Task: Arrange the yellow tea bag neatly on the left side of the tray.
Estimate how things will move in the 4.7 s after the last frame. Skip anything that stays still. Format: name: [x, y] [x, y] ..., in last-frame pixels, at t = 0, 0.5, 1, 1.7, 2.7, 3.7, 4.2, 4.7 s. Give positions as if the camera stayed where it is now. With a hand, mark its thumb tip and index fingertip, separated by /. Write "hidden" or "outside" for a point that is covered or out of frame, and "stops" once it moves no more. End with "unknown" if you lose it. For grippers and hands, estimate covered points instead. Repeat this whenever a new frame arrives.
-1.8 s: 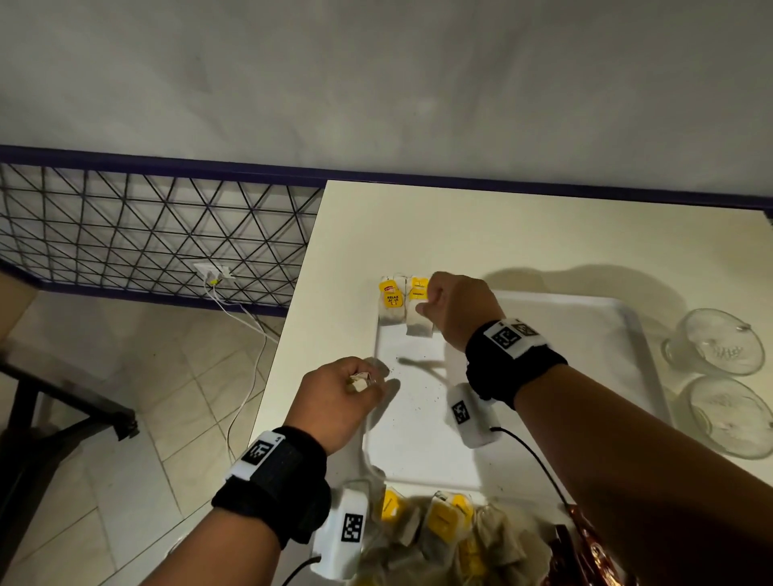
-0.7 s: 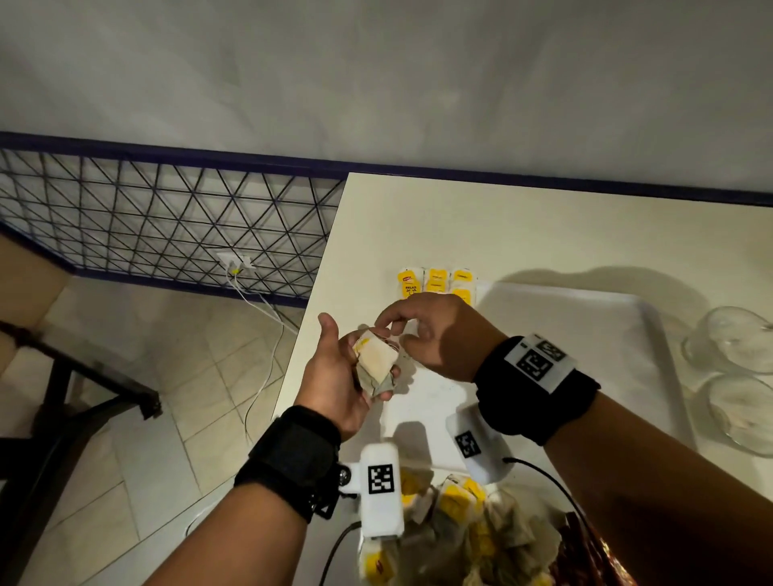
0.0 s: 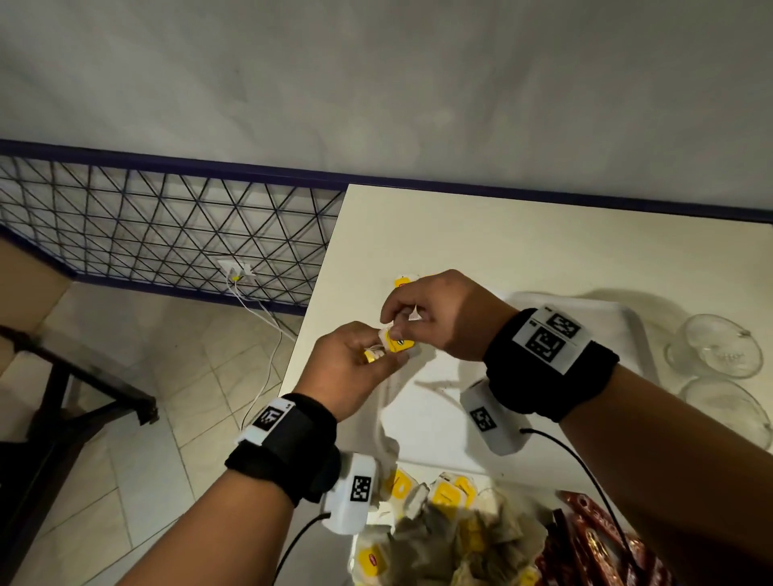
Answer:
small handful of yellow-tagged tea bags: [372, 356] hidden hidden hidden hidden [391, 375] [465, 392] [498, 416]
yellow-tagged tea bag: [397, 340] [411, 324] [406, 308] stops
yellow-tagged tea bag: hidden hidden hidden hidden hidden [388, 360] [489, 408] [535, 451]
left hand: [407, 356]/[404, 349] [387, 366]/[378, 366] [383, 368]/[382, 366] [383, 370]/[383, 371] [383, 374]/[383, 374] [341, 310]/[409, 333] [440, 341]/[492, 367] [463, 368]/[518, 383]
right hand: [391, 328]/[384, 323] [411, 319]/[409, 318] [405, 297]/[408, 294] [419, 301]/[415, 293] [436, 319]/[431, 309] [403, 341]/[398, 331] [485, 398]/[486, 384] [528, 430]/[538, 431]

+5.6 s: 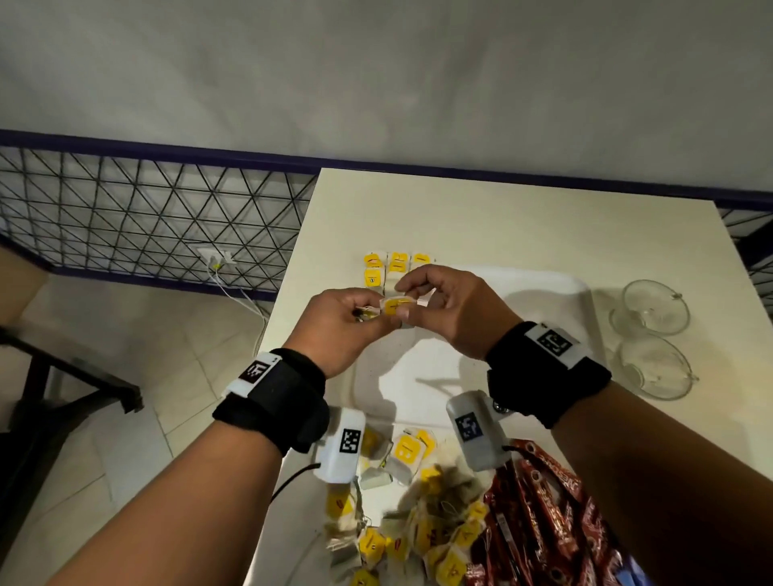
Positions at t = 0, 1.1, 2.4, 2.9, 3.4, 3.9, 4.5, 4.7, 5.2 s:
small handful of yellow-tagged tea bags: [365, 314] [356, 327] [365, 322] [354, 309] [341, 324] [332, 332] hidden hidden hidden
yellow-tagged tea bag: [397, 307] [421, 291] [419, 284] stops
tea bag with plain white face: hidden hidden [373, 328] [382, 294] [392, 304] [392, 289] hidden hidden hidden
yellow-tagged tea bag: hidden hidden hidden hidden hidden hidden [346, 320] [355, 314] [379, 300]
left hand: [402, 313]/[397, 315] [381, 331]/[377, 325] [353, 283]/[388, 301] [388, 307]/[382, 313] [368, 326]/[364, 324] [356, 331]/[351, 331] [352, 331]/[363, 309] [366, 316]/[373, 318] [369, 330]/[357, 324]
right hand: [400, 308]/[402, 301] [422, 278]/[427, 281] [377, 321]/[372, 312] [385, 298]/[385, 292] [391, 299]/[391, 299] [397, 279]/[401, 278] [350, 318]/[351, 311] [362, 308]/[362, 306] [378, 296]/[380, 295]

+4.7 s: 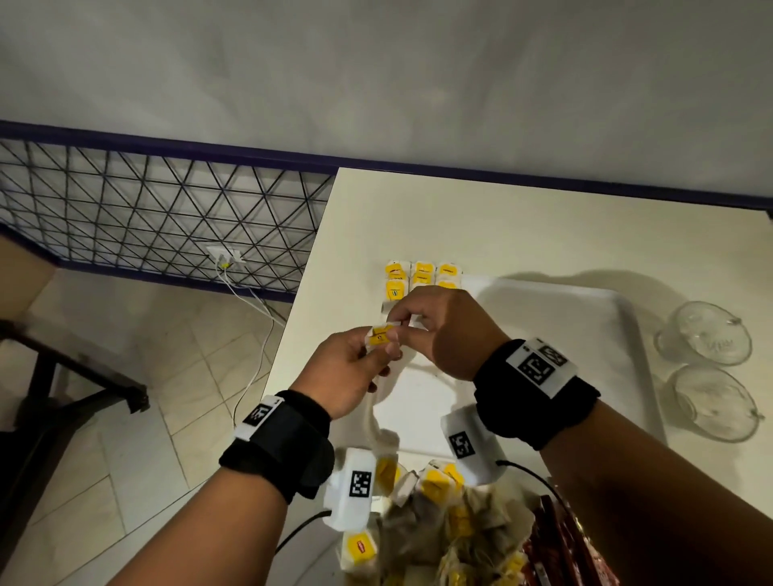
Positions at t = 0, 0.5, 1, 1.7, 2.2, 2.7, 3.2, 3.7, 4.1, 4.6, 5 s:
yellow-tagged tea bag: [382, 337] [406, 318] [395, 306] stops
large handful of yellow-tagged tea bags: hidden hidden hidden hidden hidden [439, 505] [480, 534] [447, 528] [447, 476] [496, 511] [503, 496]
left hand: [394, 339]/[401, 342] [394, 351]/[380, 343] [372, 354]/[368, 358] [374, 347]/[372, 350] [376, 359]/[371, 358] [451, 529]/[440, 517] [486, 585]/[478, 540] [454, 553]/[446, 549] [473, 496]/[448, 474] [515, 512]/[516, 470] [465, 447]/[525, 454]
right hand: [390, 331]/[390, 329] [405, 315]/[406, 312] [390, 303]/[397, 295] [386, 311]/[391, 302] [401, 319]/[401, 308] [497, 480]/[491, 462] outside [528, 550]/[501, 491] [469, 492]/[463, 492] [507, 519]/[495, 504] [523, 512]/[493, 473]

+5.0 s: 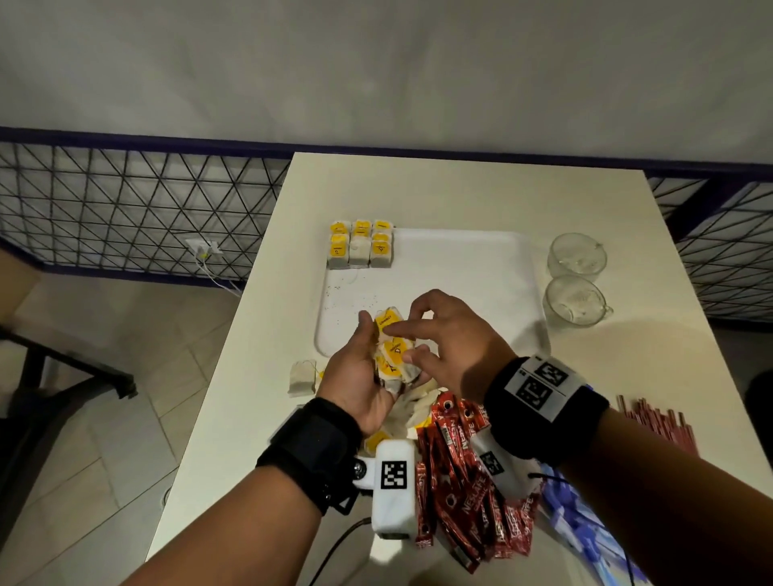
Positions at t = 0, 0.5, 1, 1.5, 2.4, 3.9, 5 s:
large handful of yellow-tagged tea bags: [391, 346] [362, 324] [357, 304] [330, 295] [310, 289] [323, 305] [356, 287]
yellow-tagged tea bag: hidden [386, 341] [374, 281] [380, 263] [375, 256] [359, 233] [359, 233]
yellow-tagged tea bag: hidden hidden hidden hidden hidden [344, 265] [384, 252]
left hand: [364, 315]/[410, 321] [386, 326]/[381, 318] [361, 313]/[389, 296] [330, 300]/[346, 285] [316, 295]/[325, 285] [338, 302]/[339, 292] [355, 298]/[391, 272]
right hand: [402, 351]/[383, 329] [398, 322]/[390, 323] [376, 268]/[371, 270] [383, 256]/[380, 256] [377, 242]/[383, 241] [356, 191]/[368, 215] [388, 195]/[381, 198]

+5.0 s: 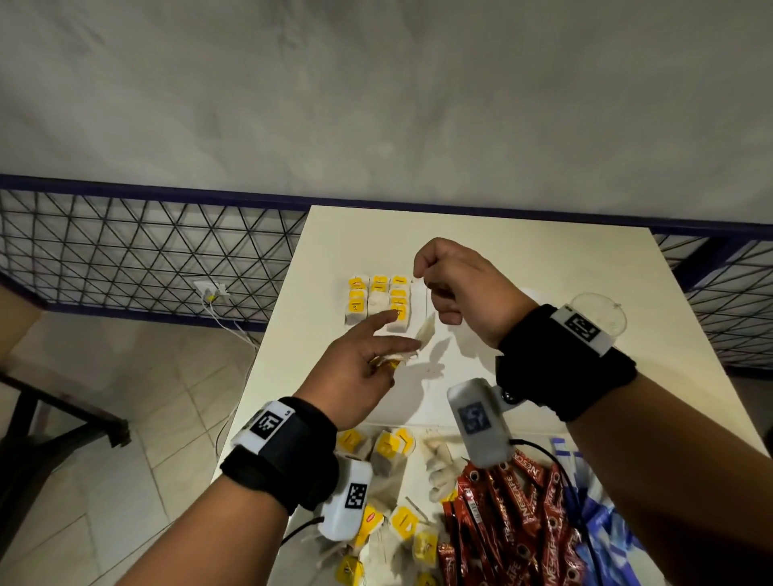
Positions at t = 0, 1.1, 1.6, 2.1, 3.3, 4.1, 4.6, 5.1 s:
large handful of yellow-tagged tea bags: [389, 360] [408, 365] [378, 355] [383, 345] [373, 346] [310, 358] [317, 357] [318, 350]
yellow-tagged tea bag: [424, 331] [428, 303] [411, 328] [422, 314] [406, 328] [370, 334] [376, 317] [375, 317]
left hand: [385, 369]/[428, 349] [396, 374]/[437, 351] [385, 371]/[405, 336] [396, 363]/[407, 321] [387, 360]/[408, 328] [311, 370]/[337, 346] [321, 373]/[340, 346] [335, 358]/[336, 341]
right hand: [428, 275]/[421, 278] [447, 253]/[421, 258] [420, 275]/[419, 267] [421, 295]/[423, 293] [401, 319]/[391, 304] [370, 325]/[370, 324] [378, 308]/[381, 308] [374, 296]/[388, 293]

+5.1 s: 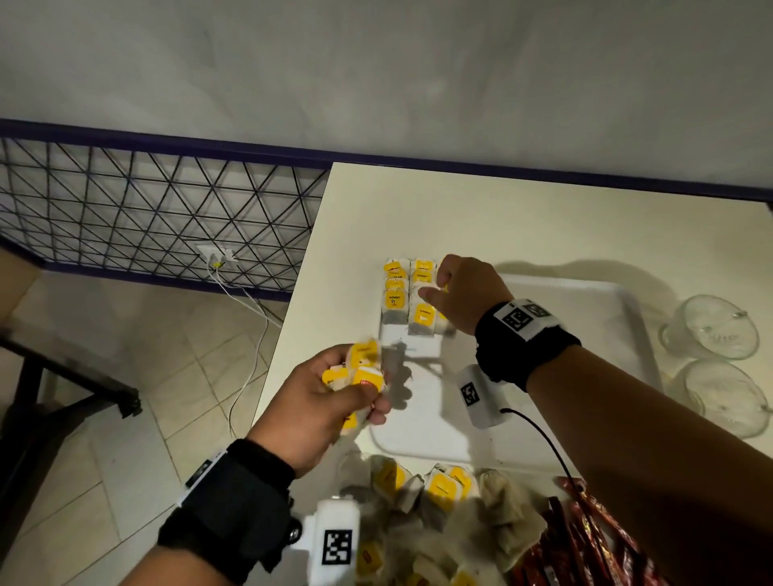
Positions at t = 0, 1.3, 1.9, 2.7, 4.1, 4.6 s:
large handful of yellow-tagged tea bags: [359, 378] [400, 350] [330, 383] [310, 389] [527, 529] [440, 426]
yellow-tagged tea bag: hidden [446, 346] [409, 334] [397, 310] [406, 325] [406, 325]
yellow-tagged tea bag: hidden hidden hidden hidden [568, 491] [489, 390]
left hand: [381, 391]/[381, 365] [437, 365]/[433, 343] [355, 388]/[356, 376] [333, 394]/[333, 380] [572, 493]/[577, 517] [479, 407]/[481, 408]
right hand: [422, 291]/[440, 288] [438, 341]/[447, 336] [409, 326]/[407, 323] [400, 290]/[395, 295] [589, 471]/[588, 482] [491, 377]/[487, 374]

